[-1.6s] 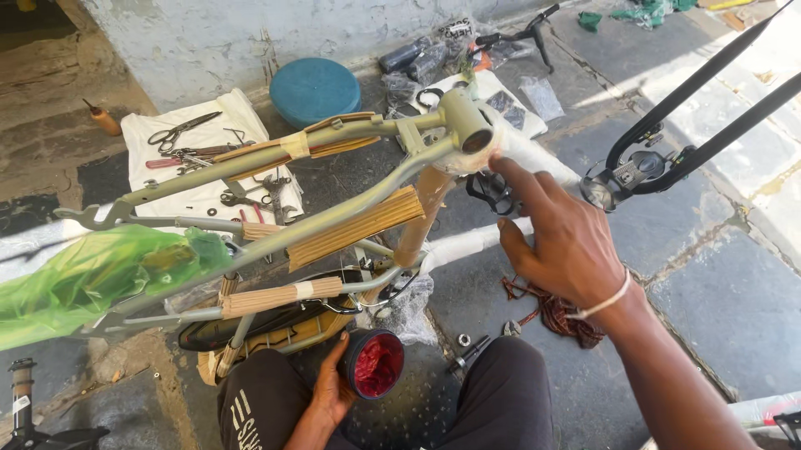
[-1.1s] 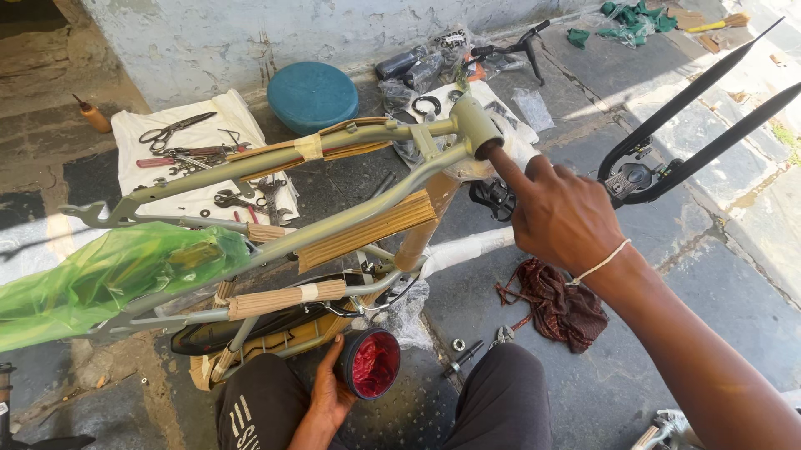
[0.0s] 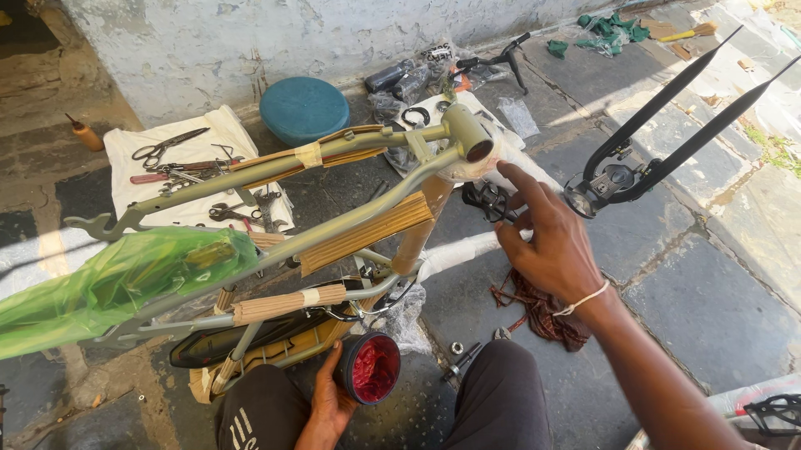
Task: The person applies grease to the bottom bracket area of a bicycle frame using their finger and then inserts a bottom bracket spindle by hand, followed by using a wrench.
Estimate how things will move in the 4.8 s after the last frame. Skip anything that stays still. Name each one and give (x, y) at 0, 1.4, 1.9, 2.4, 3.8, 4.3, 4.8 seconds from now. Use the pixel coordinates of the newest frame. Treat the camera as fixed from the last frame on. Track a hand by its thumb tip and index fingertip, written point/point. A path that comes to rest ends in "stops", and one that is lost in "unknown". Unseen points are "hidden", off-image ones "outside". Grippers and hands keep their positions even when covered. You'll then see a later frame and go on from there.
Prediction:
dark tub of red grease: (369, 368) (360, 359) (360, 356) (369, 356) (466, 291) stops
bottom bracket spindle with silver cup: (461, 363) (461, 363) (461, 363) (461, 363) (448, 378) (445, 359) (443, 370)
maroon patterned rag: (548, 314) (548, 314) (548, 314) (548, 314) (552, 336) (564, 345) (572, 301)
left hand: (336, 343)/(354, 347) (327, 338)/(349, 335) (323, 335)/(348, 331) (329, 337)/(357, 334) (428, 407)/(417, 393) (423, 378)/(421, 369) (403, 383)/(400, 374)
right hand: (503, 226)/(501, 162) (507, 212)/(490, 145) (473, 199)/(474, 141) (481, 264)/(492, 209) (551, 368)/(561, 370) (575, 364)/(588, 369) (428, 397)/(429, 343)

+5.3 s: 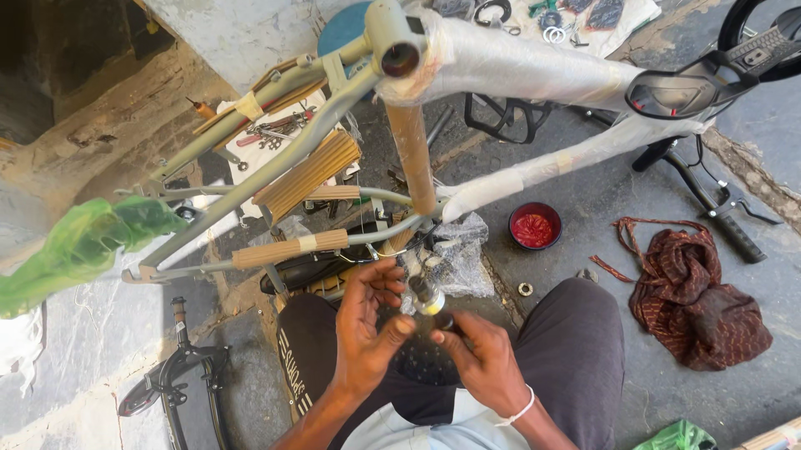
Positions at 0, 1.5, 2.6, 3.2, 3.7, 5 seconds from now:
bottom bracket spindle with silver cup: (429, 302) (466, 256) (485, 245) (486, 181) (438, 116) (401, 63)
left hand: (413, 322)/(398, 281) (384, 287)/(381, 272) (451, 103)/(394, 84) (427, 305)/(422, 285) (427, 337)/(426, 312) (463, 341)/(474, 314)
right hand: (438, 336)/(445, 325) (468, 300)/(467, 285) (510, 250)/(538, 223) (511, 205)/(547, 186) (470, 158)/(481, 131) (439, 86)/(435, 66)

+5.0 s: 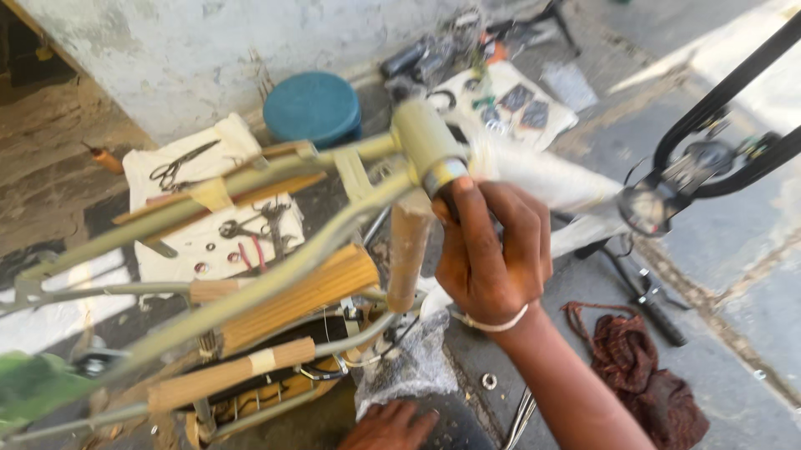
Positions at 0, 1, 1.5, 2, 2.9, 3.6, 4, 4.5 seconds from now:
bottom bracket spindle with silver cup: (443, 176) (555, 165) (582, 170) (587, 174) (580, 166) (588, 161) (592, 161) (585, 163)
left hand: (422, 446)/(431, 410) (483, 409)/(476, 380) (494, 406)/(483, 381) (504, 411)/(488, 388) (506, 409)/(488, 387) stops
right hand: (453, 191)/(463, 174) (502, 195)/(539, 169) (520, 197)/(554, 175) (518, 196)/(558, 179) (513, 186)/(551, 157) (519, 180)/(554, 170) (536, 173)/(546, 179) (508, 186)/(544, 166)

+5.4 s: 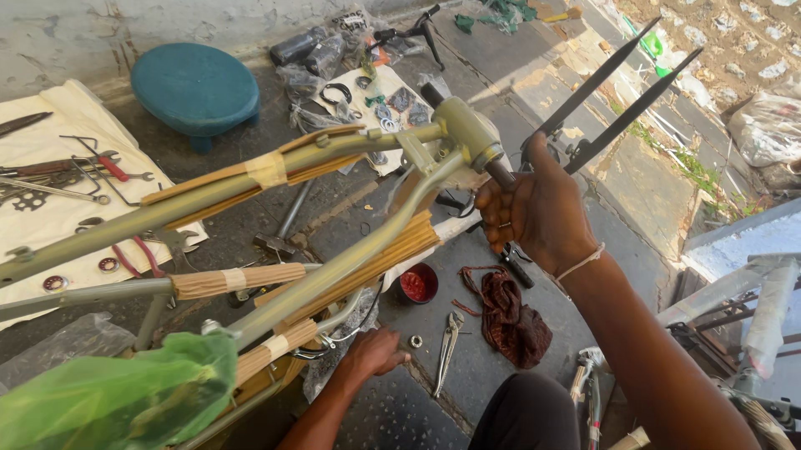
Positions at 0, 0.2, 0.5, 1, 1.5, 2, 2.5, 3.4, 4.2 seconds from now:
bottom bracket spindle with silver cup: (486, 156) (467, 165) stops
maroon patterned rag: (512, 320) (512, 320) (506, 324) (487, 338) (488, 315) (510, 346) stops
long silver plier wrench: (447, 350) (447, 350) (447, 350) (447, 350) (447, 350) (447, 350) (445, 345) (498, 431) (574, 118)
left hand: (415, 356)/(396, 337) (402, 378)/(387, 361) (394, 391)/(379, 378) (484, 321)/(482, 317) (505, 315)/(505, 328) (372, 274)/(366, 283) (398, 332)/(391, 331) (434, 426)/(452, 418) (491, 203)/(475, 192)
right hand: (543, 147)/(494, 209) (499, 257)/(509, 266) (490, 331)/(514, 314) (484, 345)/(479, 331) (514, 318)/(518, 312) (458, 355)/(466, 339) (422, 336)/(427, 335) outside (596, 152)/(572, 184)

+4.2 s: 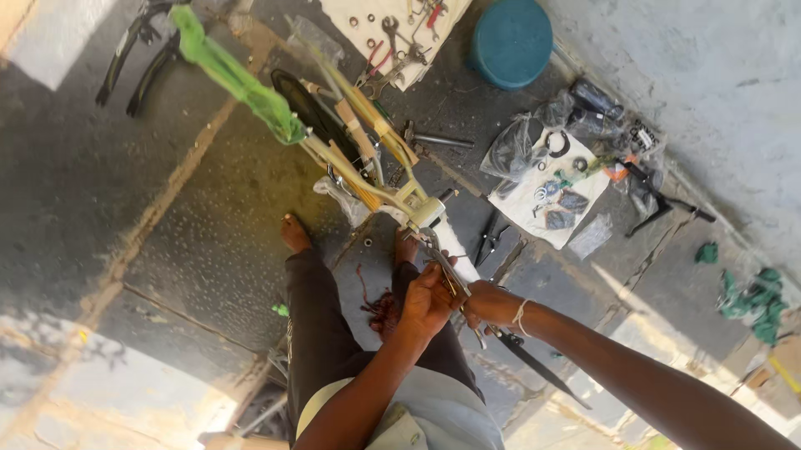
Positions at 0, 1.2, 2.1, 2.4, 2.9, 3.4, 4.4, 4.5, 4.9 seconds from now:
long silver plier wrench: (451, 278) (444, 255) (450, 253) (455, 259) (453, 256) (447, 258) stops
left hand: (435, 262)/(444, 252) (433, 253)/(433, 251) (441, 246)/(441, 238) (445, 244)/(445, 237) (447, 244)/(446, 238) (441, 243)/(440, 235) stops
right hand: (473, 321)/(458, 313) (473, 292)/(463, 289) (489, 279)/(485, 285) (485, 273)/(489, 284) (482, 276)/(483, 282) (485, 288)/(470, 279) (485, 291)/(474, 291) (485, 294)/(464, 280) (488, 295)/(478, 289)

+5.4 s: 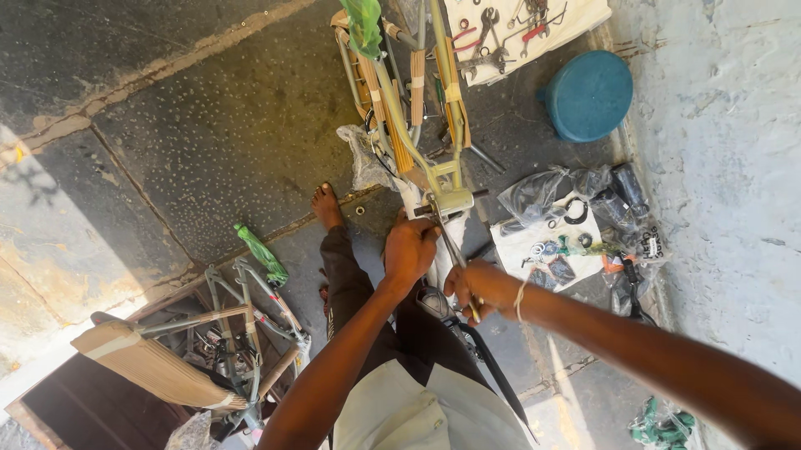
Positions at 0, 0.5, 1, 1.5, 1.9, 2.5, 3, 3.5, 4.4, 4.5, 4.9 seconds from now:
left hand: (436, 233)/(435, 231) (437, 226)/(437, 228) (440, 225)/(440, 223) (443, 233)/(442, 236) (438, 239)/(439, 239) (440, 242)/(440, 239) (441, 236)/(445, 234) (448, 238)/(450, 237) (472, 253)/(477, 268) (489, 240)/(486, 256) (471, 260)/(456, 262)
right hand: (461, 295)/(455, 293) (469, 282)/(466, 283) (474, 272)/(472, 277) (469, 287)/(467, 295) (444, 308)/(436, 294) (448, 302)/(440, 294) (462, 304)/(446, 299) (460, 312)/(453, 308) (459, 329)/(465, 306) (486, 311)/(486, 305) (455, 315)/(454, 307)

